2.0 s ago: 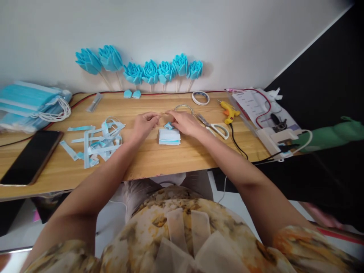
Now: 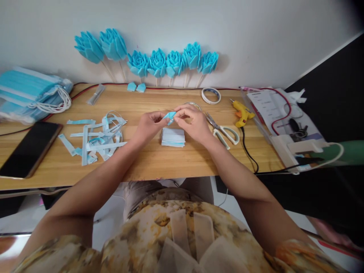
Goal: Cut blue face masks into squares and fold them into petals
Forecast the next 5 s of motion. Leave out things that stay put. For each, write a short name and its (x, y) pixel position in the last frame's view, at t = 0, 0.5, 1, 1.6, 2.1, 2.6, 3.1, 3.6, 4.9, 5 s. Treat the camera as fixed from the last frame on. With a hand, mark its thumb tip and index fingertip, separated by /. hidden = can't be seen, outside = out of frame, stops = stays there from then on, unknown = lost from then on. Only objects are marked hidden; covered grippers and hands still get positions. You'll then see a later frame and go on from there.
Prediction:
folded blue mask petal: (170, 117) (170, 117) (167, 114) (172, 119) (176, 114) (175, 117) (173, 115) (172, 110) (149, 90) (149, 90)
left hand: (171, 119)/(167, 125) (174, 119)/(170, 125) (170, 116)/(165, 120) (177, 121)/(170, 125) (174, 117)/(171, 120) (173, 119)/(168, 124) (170, 118)/(166, 125) (168, 116)/(164, 123) (162, 107)/(163, 117) (162, 107)/(163, 117)
right hand: (176, 118)/(175, 122) (176, 118)/(175, 121) (179, 112)/(175, 99) (178, 113)/(175, 100) (181, 110)/(179, 97) (178, 113)/(177, 101) (184, 107)/(178, 100) (181, 109)/(173, 98) (153, 87)/(150, 80) (152, 86)/(151, 81)

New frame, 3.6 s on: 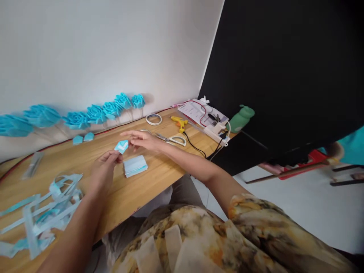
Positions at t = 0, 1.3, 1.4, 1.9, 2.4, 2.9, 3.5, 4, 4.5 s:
folded blue mask petal: (122, 146) (98, 136) stops
left hand: (120, 153)/(119, 159) (111, 148)/(115, 156) stops
right hand: (128, 142)/(119, 137) (100, 133)/(96, 127) (99, 133)/(97, 128) (98, 137)/(95, 132) (92, 138)/(90, 134) (100, 134)/(100, 131) (107, 133)/(104, 129) (190, 126)/(187, 122) (206, 153)/(201, 148)

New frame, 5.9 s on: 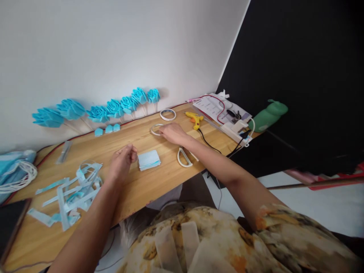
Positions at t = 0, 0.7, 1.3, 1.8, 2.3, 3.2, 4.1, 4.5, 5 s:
thin white tape roll: (158, 130) (170, 128) stops
white-handled scissors: (184, 153) (179, 149) (194, 144) (189, 144) stops
yellow glue gun: (195, 118) (195, 118) (195, 118) (195, 118) (195, 118) (186, 114) (190, 114) stops
right hand: (161, 132)/(161, 133) (181, 159)/(185, 148) (194, 150)/(192, 139) (207, 123)/(209, 120) (205, 121)/(207, 119) (186, 114)/(187, 110) (151, 166)/(149, 161) (151, 163)/(152, 162) (155, 151)/(158, 155)

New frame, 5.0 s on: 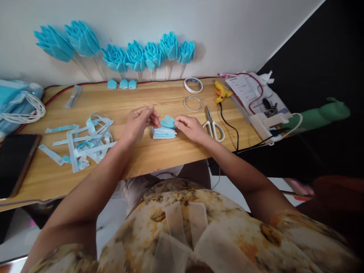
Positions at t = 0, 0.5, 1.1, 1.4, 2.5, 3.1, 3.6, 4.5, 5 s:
blue and white mask square: (167, 122) (174, 109) (164, 111) stops
left hand: (156, 104)/(158, 117) (161, 107)/(164, 121) (160, 112)/(162, 109) (161, 111)/(164, 110) (163, 110)/(166, 117) (164, 110)/(167, 116) (164, 116)/(163, 113) (164, 116)/(164, 115) (165, 113)/(165, 114)
right hand: (174, 123)/(174, 128) (180, 110)/(178, 114) (183, 113)/(176, 105) (175, 116)/(170, 113) (174, 114)/(175, 114) (174, 120)/(171, 116) (172, 122)/(170, 121) (170, 118)/(172, 118) (171, 117)/(173, 111)

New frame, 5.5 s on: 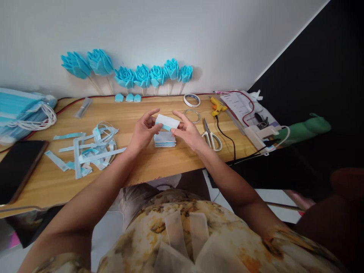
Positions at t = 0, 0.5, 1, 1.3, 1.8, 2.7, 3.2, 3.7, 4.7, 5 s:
blue and white mask square: (167, 123) (164, 116) (163, 118) (163, 117) (159, 121) (167, 135) stops
thin white tape roll: (192, 116) (192, 116) (192, 116) (192, 116) (192, 116) (183, 116) (177, 128) (171, 120) stops
left hand: (165, 125)/(161, 110) (165, 120)/(160, 131) (164, 121)/(160, 132) (163, 121)/(160, 131) (159, 117)/(158, 125) (160, 116)/(161, 112) (166, 126)/(169, 132) (161, 122)/(163, 132) (162, 123)/(165, 129) (162, 124)/(166, 128)
right hand: (170, 129)/(171, 112) (165, 124)/(167, 109) (169, 117)/(167, 109) (164, 126)/(164, 110) (174, 124)/(173, 110) (192, 117)/(192, 119) (188, 119)/(187, 122) (183, 108)/(178, 114) (181, 108)/(185, 119) (179, 109)/(184, 119)

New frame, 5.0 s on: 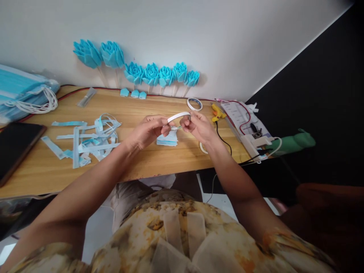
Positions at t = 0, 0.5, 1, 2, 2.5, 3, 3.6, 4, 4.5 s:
thin white tape roll: (179, 121) (174, 114) (172, 108) (177, 111) (179, 116) (179, 115) (173, 111) (178, 117) (182, 123)
white-handled scissors: (204, 144) (204, 144) (210, 139) (203, 138) (199, 141) (205, 136) (201, 136) (200, 137) (197, 134)
left hand: (170, 121)/(172, 126) (167, 113)/(166, 123) (167, 110)/(167, 119) (172, 116)/(167, 131) (173, 123)/(169, 135) (173, 125)/(175, 129) (169, 115)/(169, 126) (174, 124)/(172, 135) (176, 132)/(173, 140)
right hand: (187, 109)/(189, 120) (206, 124)/(202, 123) (205, 143)/(209, 136) (213, 154)/(181, 147) (205, 154)/(177, 149) (208, 149)/(183, 147) (207, 151)/(182, 149) (203, 150)/(180, 148) (200, 144)/(179, 148)

